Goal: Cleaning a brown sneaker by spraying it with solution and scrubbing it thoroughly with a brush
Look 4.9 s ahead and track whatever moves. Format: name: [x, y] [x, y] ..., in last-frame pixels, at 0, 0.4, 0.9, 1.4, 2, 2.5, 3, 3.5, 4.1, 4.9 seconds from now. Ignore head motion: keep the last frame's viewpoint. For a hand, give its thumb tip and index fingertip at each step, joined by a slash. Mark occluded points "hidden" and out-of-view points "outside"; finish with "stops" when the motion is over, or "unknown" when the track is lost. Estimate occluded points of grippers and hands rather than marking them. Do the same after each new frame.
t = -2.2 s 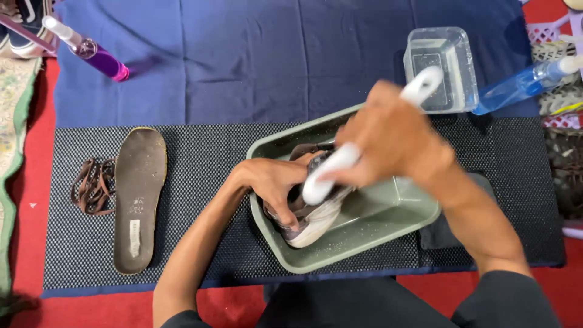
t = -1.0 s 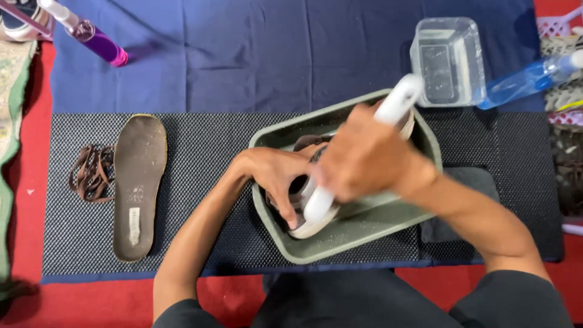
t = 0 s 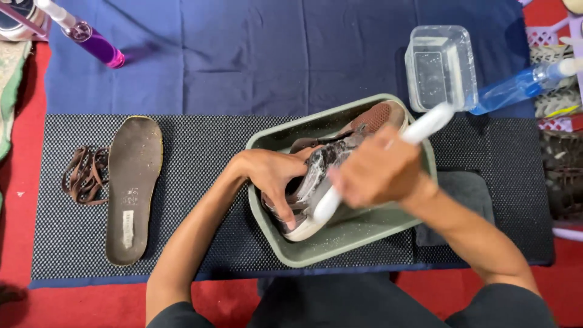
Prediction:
white long-handled brush: [383, 164] [395, 155] [403, 156] [399, 149] [400, 114] [378, 117] [365, 124] [369, 125] [378, 130] [405, 128]
left hand: [286, 228]/[291, 191] [290, 228]/[289, 193] [286, 226]/[310, 183] [296, 223]/[336, 173] [301, 226]/[326, 173] [302, 221]/[324, 172] [303, 219]/[331, 165] [305, 221]/[334, 163] [312, 221]/[329, 172] [324, 222]/[316, 169]
right hand: [336, 166]/[360, 174] [350, 159]/[372, 168] [363, 151]/[381, 161] [364, 140]/[382, 152] [360, 116]/[381, 128] [342, 116]/[366, 126] [331, 121]/[351, 129] [331, 124]/[357, 129] [340, 130]/[367, 134] [358, 127]/[388, 134]

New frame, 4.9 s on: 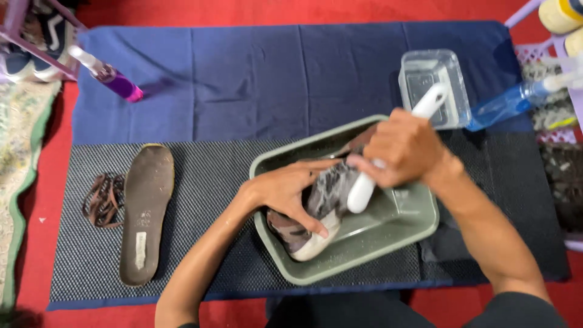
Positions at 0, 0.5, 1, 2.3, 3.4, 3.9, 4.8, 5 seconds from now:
white long-handled brush: [396, 148] [387, 140] [370, 139] [386, 132] [421, 119] [411, 141] [395, 119] [409, 152]
left hand: [322, 240]/[315, 189] [318, 235]/[317, 188] [320, 235]/[318, 188] [323, 235]/[342, 176] [334, 236]/[344, 174] [324, 235]/[350, 172] [336, 240]/[348, 173] [323, 251]/[332, 205]
right hand: [352, 148]/[381, 153] [346, 138]/[372, 146] [334, 140]/[359, 145] [352, 131]/[374, 139] [378, 120]/[397, 130] [374, 138]/[394, 147] [362, 123]/[381, 131] [374, 143]/[392, 153]

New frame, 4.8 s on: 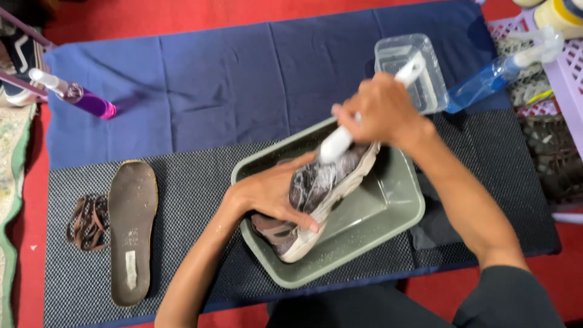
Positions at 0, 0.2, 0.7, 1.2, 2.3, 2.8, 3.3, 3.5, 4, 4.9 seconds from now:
white long-handled brush: [372, 108] [388, 140] [394, 163] [400, 151] [363, 137] [367, 147] [375, 176] [380, 174] [397, 150] [376, 174]
left hand: [319, 238]/[329, 168] [308, 250]/[316, 202] [308, 242]/[312, 197] [308, 239]/[316, 200] [298, 238]/[313, 194] stops
right hand: [339, 116]/[359, 122] [352, 135]/[372, 143] [351, 160]/[371, 168] [352, 155]/[371, 164] [319, 150]/[343, 159] [324, 158]/[348, 162] [338, 172]/[354, 182] [332, 177]/[354, 183] [345, 155]/[365, 169] [334, 170]/[354, 179]

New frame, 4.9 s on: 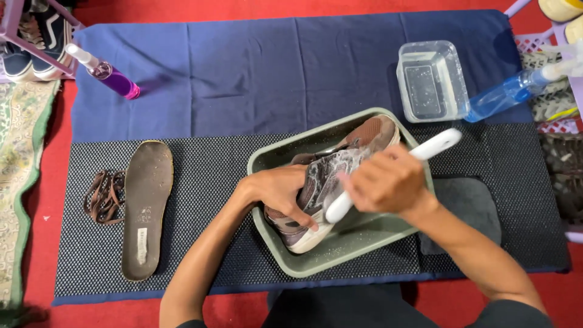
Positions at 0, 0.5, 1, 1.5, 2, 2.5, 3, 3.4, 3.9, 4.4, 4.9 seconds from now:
white long-handled brush: [393, 175] [405, 163] [407, 152] [387, 151] [379, 156] [364, 170] [348, 154] [342, 153] [348, 168] [366, 180] [370, 193]
left hand: [308, 228]/[328, 188] [308, 229]/[331, 188] [309, 230]/[330, 188] [309, 228]/[330, 187] [307, 230]/[330, 187] [305, 248]/[331, 200] [294, 245]/[310, 205] [291, 243]/[301, 210] [293, 240]/[314, 203] [293, 236]/[310, 198] [298, 237]/[299, 201]
right hand: [351, 167]/[369, 177] [351, 158]/[373, 172] [352, 150]/[376, 161] [339, 154]/[364, 161] [333, 156]/[357, 164] [316, 174]/[346, 179] [300, 169]/[328, 170] [293, 174]/[321, 173] [300, 181]/[325, 182] [314, 183]/[339, 189] [327, 188]/[349, 198]

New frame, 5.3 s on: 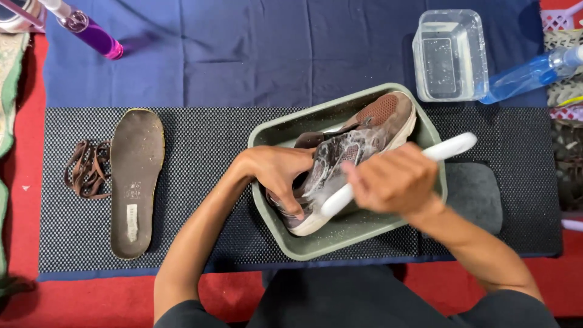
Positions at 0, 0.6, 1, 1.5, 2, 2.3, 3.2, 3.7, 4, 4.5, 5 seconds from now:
white long-handled brush: [398, 174] [402, 192] [379, 193] [426, 170] [435, 167] [461, 145] [479, 130] [431, 149] [444, 138] [434, 152] [432, 153]
left hand: [305, 218]/[295, 182] [301, 216]/[300, 182] [306, 217]/[311, 182] [295, 218]/[317, 178] [296, 218]/[328, 180] [297, 220]/[330, 178] [298, 220]/[330, 177] [306, 218]/[330, 177] [306, 218]/[331, 177] [305, 217]/[326, 178] [306, 218]/[325, 177]
right hand: [349, 164]/[372, 177] [357, 208]/[350, 184] [340, 211]/[332, 188] [371, 181]/[370, 169] [373, 165]/[368, 160] [373, 165]/[379, 147] [402, 146]/[392, 136] [381, 160]/[376, 157] [383, 158]/[376, 143] [386, 153]/[372, 153] [383, 157]/[368, 148]

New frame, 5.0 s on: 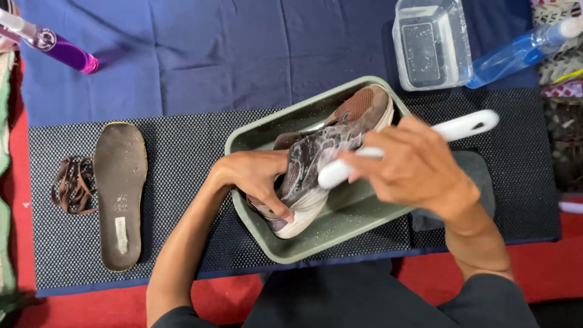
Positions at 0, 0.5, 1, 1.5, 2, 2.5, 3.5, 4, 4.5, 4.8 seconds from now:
white long-handled brush: [407, 149] [410, 145] [396, 155] [410, 151] [430, 135] [455, 119] [402, 104] [388, 102] [381, 101] [379, 111]
left hand: [288, 221]/[308, 178] [289, 220]/[316, 174] [290, 222]/[315, 177] [289, 222]/[315, 172] [291, 221]/[313, 178] [289, 221]/[314, 176] [296, 221]/[329, 137] [303, 223]/[336, 128] [308, 221]/[338, 128] [311, 220]/[338, 129]
right hand: [359, 155]/[342, 147] [351, 159]/[352, 138] [343, 169]/[342, 149] [354, 162]/[353, 142] [364, 147]/[357, 143] [376, 136]/[380, 133] [371, 127]/[355, 124] [369, 118]/[351, 121] [363, 120]/[343, 120] [362, 123]/[338, 127]

